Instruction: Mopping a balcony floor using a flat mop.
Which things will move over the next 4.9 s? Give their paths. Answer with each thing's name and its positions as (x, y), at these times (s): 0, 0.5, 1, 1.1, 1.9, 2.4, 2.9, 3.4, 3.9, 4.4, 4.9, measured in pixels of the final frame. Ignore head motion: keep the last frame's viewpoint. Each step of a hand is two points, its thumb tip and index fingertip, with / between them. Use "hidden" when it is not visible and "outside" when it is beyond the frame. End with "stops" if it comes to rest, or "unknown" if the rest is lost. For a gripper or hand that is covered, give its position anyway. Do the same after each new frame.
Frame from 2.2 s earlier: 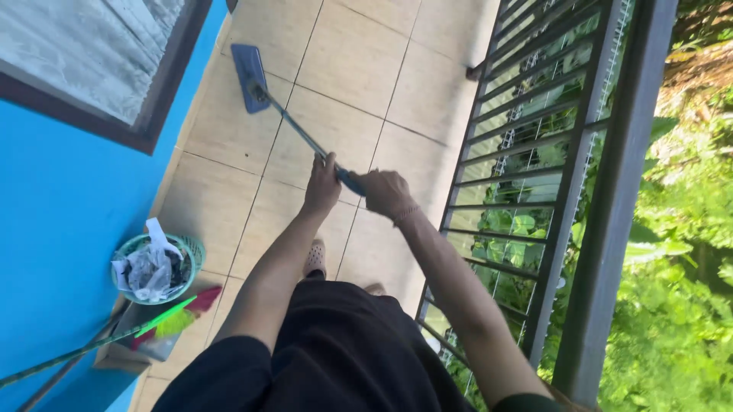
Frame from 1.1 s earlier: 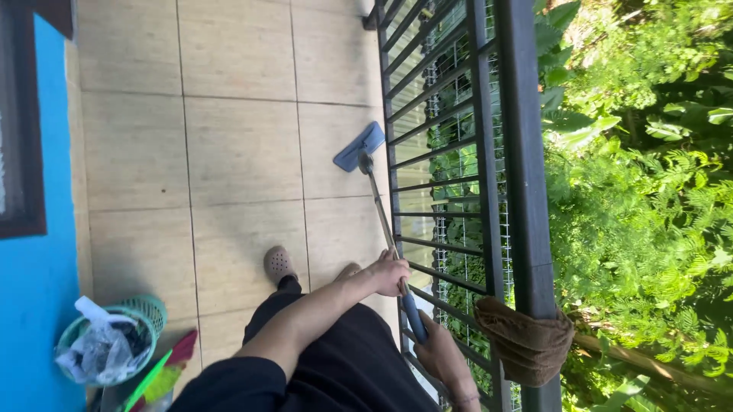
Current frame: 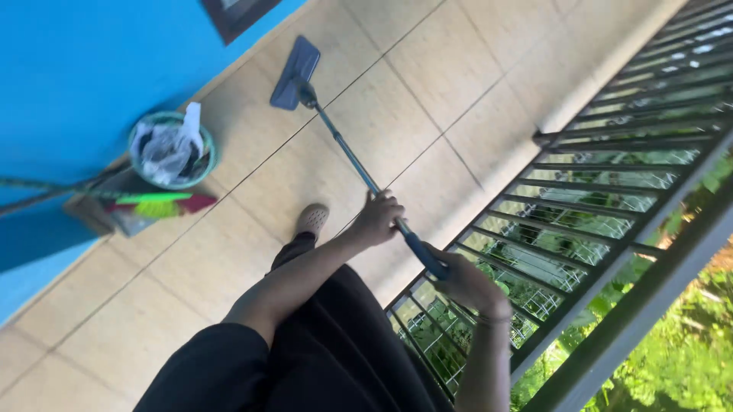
blue flat mop with metal handle: (338, 136) (314, 161) (420, 294) (423, 285) (443, 362) (498, 295) (468, 362) (480, 325) (515, 273) (510, 261) (587, 201)
left hand: (402, 224)/(398, 220) (382, 244)/(378, 244) (382, 411)/(372, 389) (367, 370)/(374, 369) outside (420, 325)/(437, 326) outside (415, 385)/(416, 386) (331, 246)/(326, 237) (329, 254)/(322, 252) (355, 219)/(351, 221)
right hand: (431, 286)/(419, 250) (396, 333)/(403, 299) outside outside outside (422, 362)/(422, 355) outside outside (454, 367)/(451, 367) (448, 366)/(443, 370) (536, 295)/(541, 291)

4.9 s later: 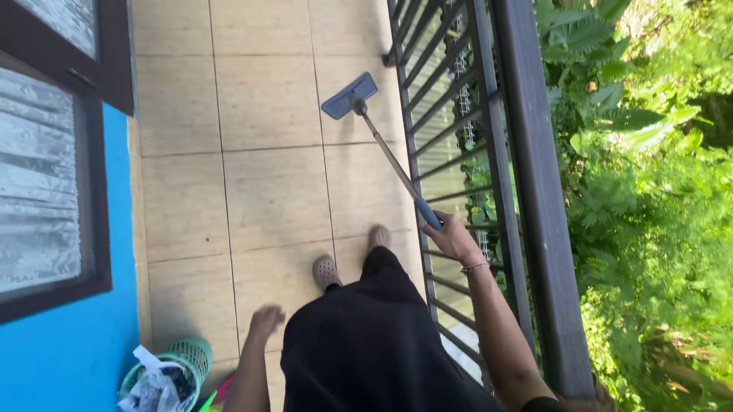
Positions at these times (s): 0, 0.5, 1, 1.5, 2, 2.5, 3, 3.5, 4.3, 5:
blue flat mop with metal handle: (377, 136) (331, 51) (352, 115) (349, 222) (272, 182) (298, 253) (181, 277) (179, 332) (374, 305) (292, 383)
left hand: (280, 305)/(283, 308) (266, 351)/(268, 351) (322, 259)/(329, 248) (414, 287)/(413, 290) (336, 223)/(335, 209) (389, 294)/(384, 286) (281, 277)/(276, 271) (278, 302)/(275, 302) (422, 360)/(421, 355) (359, 394)/(353, 391)
right hand: (420, 228)/(428, 218) (369, 119)/(374, 128) (392, 204)/(396, 220) (456, 344)/(459, 350) (376, 276)/(375, 272) (460, 335)/(467, 336) (326, 312)/(323, 292) (328, 329)/(324, 309) outside outside

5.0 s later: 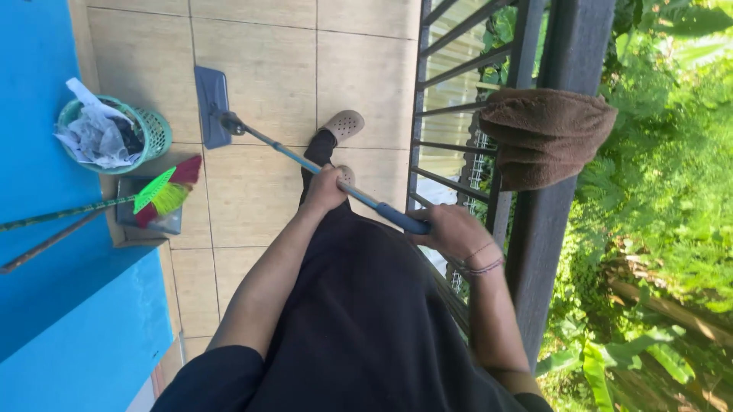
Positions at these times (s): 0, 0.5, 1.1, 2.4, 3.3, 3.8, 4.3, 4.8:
blue flat mop with metal handle: (278, 147) (396, 138) (179, 97) (439, 156) (298, 170) (438, 233) (370, 193) (465, 257)
left hand: (344, 190)/(338, 185) (440, 211)/(438, 205) (268, 158)/(262, 139) (461, 268)/(458, 251) (340, 239)/(347, 220) (447, 321)/(448, 306) (376, 253)/(379, 237) (476, 326)/(474, 306)
right hand: (409, 240)/(409, 220) (504, 293)/(512, 269) (296, 188)/(296, 168) (491, 333)/(496, 303) (386, 309)/(382, 283) outside/(503, 388) (437, 347)/(433, 318) outside

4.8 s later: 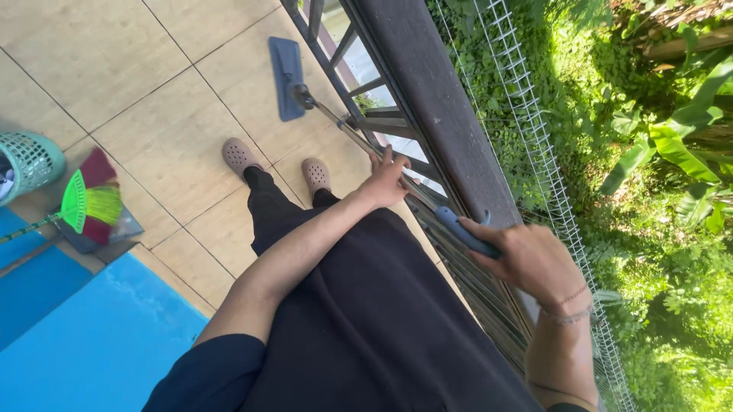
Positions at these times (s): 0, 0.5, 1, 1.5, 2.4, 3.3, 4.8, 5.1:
blue flat mop with metal handle: (341, 125) (372, 136) (243, 110) (183, 47) outside outside outside outside
left hand: (417, 186)/(408, 168) (421, 197)/(409, 190) (330, 156)/(330, 154) (277, 117)/(280, 108) (155, 157)/(151, 156) outside outside outside
right hand: (473, 254)/(461, 224) (465, 272)/(464, 239) (365, 213)/(359, 169) (257, 175)/(273, 143) outside outside outside outside

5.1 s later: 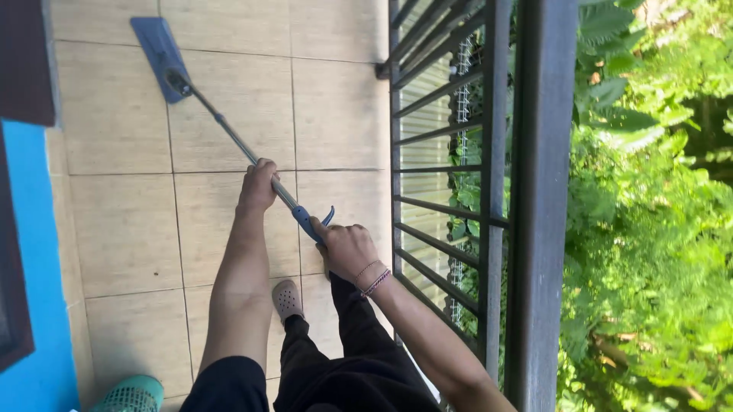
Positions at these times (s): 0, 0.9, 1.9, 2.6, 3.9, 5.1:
blue flat mop with metal handle: (220, 118) (322, 211) (287, 237) (133, 230) (368, 301) (369, 350)
left hand: (279, 177)/(275, 176) (375, 272)/(378, 267) (357, 282)/(358, 277) (234, 260)/(227, 250) (424, 361)/(415, 353) (421, 409)/(421, 400)
right hand: (321, 246)/(312, 222) (418, 373)/(413, 335) (404, 382)/(397, 351) (268, 314)/(238, 297) outside outside

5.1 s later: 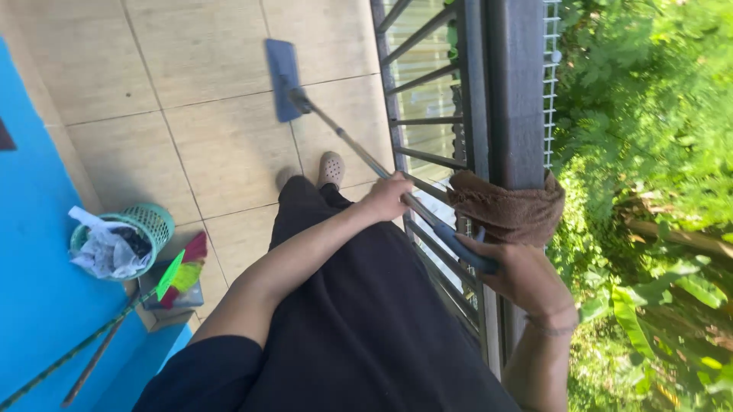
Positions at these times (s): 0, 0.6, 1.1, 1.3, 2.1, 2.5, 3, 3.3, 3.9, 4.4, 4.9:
blue flat mop with metal handle: (340, 133) (314, 120) (267, 148) (340, 157) (362, 163) (342, 156) (381, 168) (399, 171) (342, 144) (161, 134) (272, 101)
left hand: (410, 205)/(408, 197) (391, 184)/(376, 191) (361, 211)/(353, 208) (404, 240)/(398, 234) (414, 242)/(399, 241) (398, 243)/(383, 236) (431, 252)/(406, 244) (428, 256)/(406, 245) (392, 228)/(368, 222) (244, 190)/(239, 181) (353, 174)/(354, 167)
right hand: (484, 275)/(457, 239) (430, 267)/(407, 226) (421, 276)/(391, 236) (457, 326)/(438, 279) (447, 341)/(438, 295) (439, 333)/(429, 290) (452, 333)/(449, 308) (438, 338)/(435, 307) (429, 314)/(415, 274) (296, 234)/(294, 217) (397, 244)/(378, 206)

